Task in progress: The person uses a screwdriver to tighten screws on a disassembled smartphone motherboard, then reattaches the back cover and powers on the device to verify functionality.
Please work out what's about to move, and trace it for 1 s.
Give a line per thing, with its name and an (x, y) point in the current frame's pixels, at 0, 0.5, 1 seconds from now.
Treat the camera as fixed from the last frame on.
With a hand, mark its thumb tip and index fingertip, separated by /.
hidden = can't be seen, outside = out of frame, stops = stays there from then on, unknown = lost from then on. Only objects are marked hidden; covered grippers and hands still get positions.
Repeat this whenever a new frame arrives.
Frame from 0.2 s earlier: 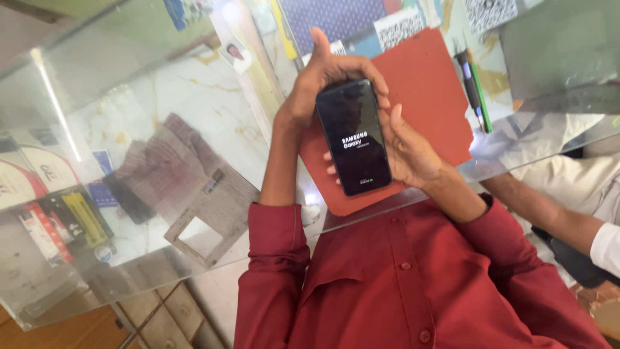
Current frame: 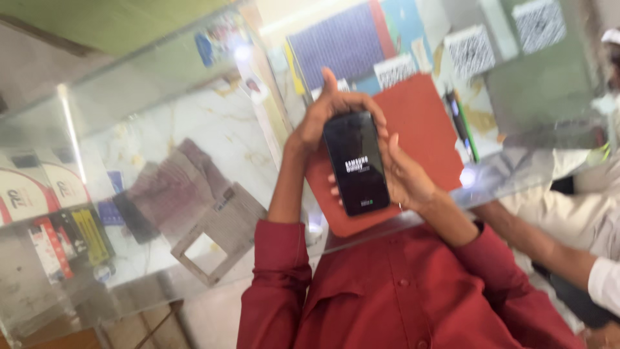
left hand: (318, 73)/(378, 124) (316, 56)/(374, 104) (316, 52)/(374, 103)
right hand: (398, 133)/(343, 144) (392, 122)/(339, 138) (387, 120)/(336, 130)

